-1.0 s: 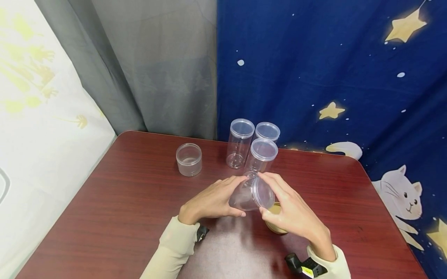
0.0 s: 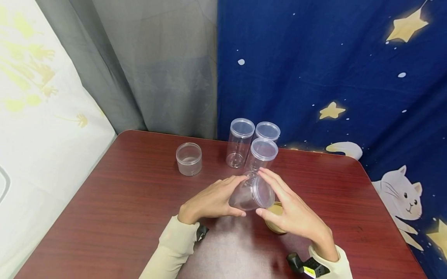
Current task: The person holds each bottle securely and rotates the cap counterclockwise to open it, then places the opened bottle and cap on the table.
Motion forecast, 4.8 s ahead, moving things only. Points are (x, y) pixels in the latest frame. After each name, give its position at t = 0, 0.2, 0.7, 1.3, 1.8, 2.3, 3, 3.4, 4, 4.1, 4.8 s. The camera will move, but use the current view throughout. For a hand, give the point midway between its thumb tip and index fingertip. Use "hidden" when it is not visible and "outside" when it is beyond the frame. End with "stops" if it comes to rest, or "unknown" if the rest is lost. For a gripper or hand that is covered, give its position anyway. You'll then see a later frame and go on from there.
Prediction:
right hand: (255, 191) (256, 186) (254, 186) (254, 189) (254, 190) (255, 192) (254, 192) (260, 184) (257, 190) stops

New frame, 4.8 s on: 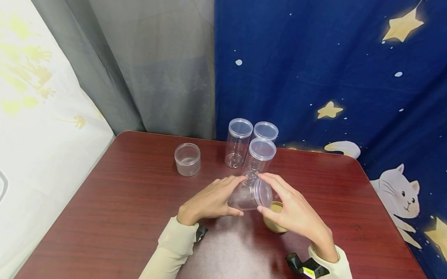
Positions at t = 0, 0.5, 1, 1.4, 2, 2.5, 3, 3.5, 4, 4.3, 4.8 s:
tall clear plastic jar: (241, 195) (240, 194) (238, 189) (236, 184) (232, 176) (228, 172) (220, 164) (213, 162) (209, 161) stops
clear plastic lid: (263, 194) (263, 192) (266, 190) (267, 189) (269, 188) (274, 186) (278, 184) (282, 183) stops
left hand: (241, 196) (240, 194) (238, 189) (235, 184) (230, 177) (224, 171) (216, 164) (209, 162) (203, 159) stops
right hand: (254, 193) (255, 193) (257, 191) (258, 190) (262, 187) (266, 185) (271, 184) (275, 182) (277, 183) stops

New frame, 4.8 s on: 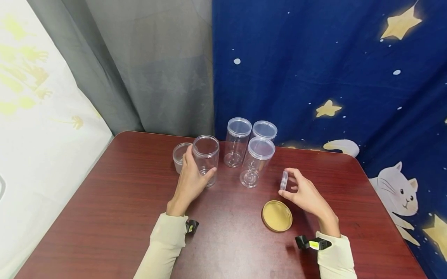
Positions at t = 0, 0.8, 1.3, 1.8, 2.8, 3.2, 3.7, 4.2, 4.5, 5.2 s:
clear plastic lid: (284, 181) (282, 184) (281, 185) (280, 184) (281, 187) (281, 188) stops
tall clear plastic jar: (256, 163) (256, 163) (256, 163) (256, 163) (256, 163) (257, 163) (256, 163) (253, 167) (246, 169) (244, 173)
clear plastic lid: (261, 148) (261, 148) (261, 148) (261, 148) (261, 148) (261, 148) (261, 149) (258, 152) (251, 153) (250, 159)
left hand: (200, 157) (198, 155) (221, 158) (243, 167) unknown
right hand: (279, 182) (278, 185) (278, 185) (277, 186) (278, 187) (279, 188) (279, 190) (279, 190) (279, 191) (277, 193)

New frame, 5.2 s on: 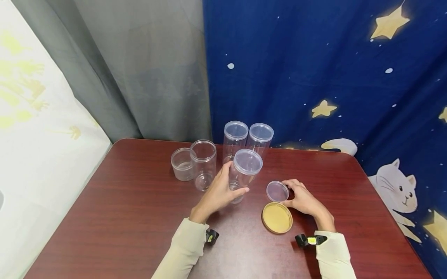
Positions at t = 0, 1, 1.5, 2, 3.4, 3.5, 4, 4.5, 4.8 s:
tall clear plastic jar: (242, 176) (245, 184) (249, 190) stops
clear plastic lid: (248, 161) (255, 167) (263, 175) (268, 179) stops
left hand: (237, 176) (241, 183) (248, 189) stops
right hand: (277, 195) (273, 178) (262, 175) (258, 175) stops

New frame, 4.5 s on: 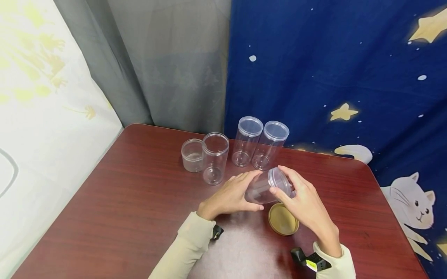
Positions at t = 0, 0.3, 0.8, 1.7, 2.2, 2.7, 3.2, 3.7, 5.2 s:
right hand: (271, 178) (271, 178) (270, 179) (272, 184) (273, 185) (275, 183) (278, 177) (274, 181) (274, 186)

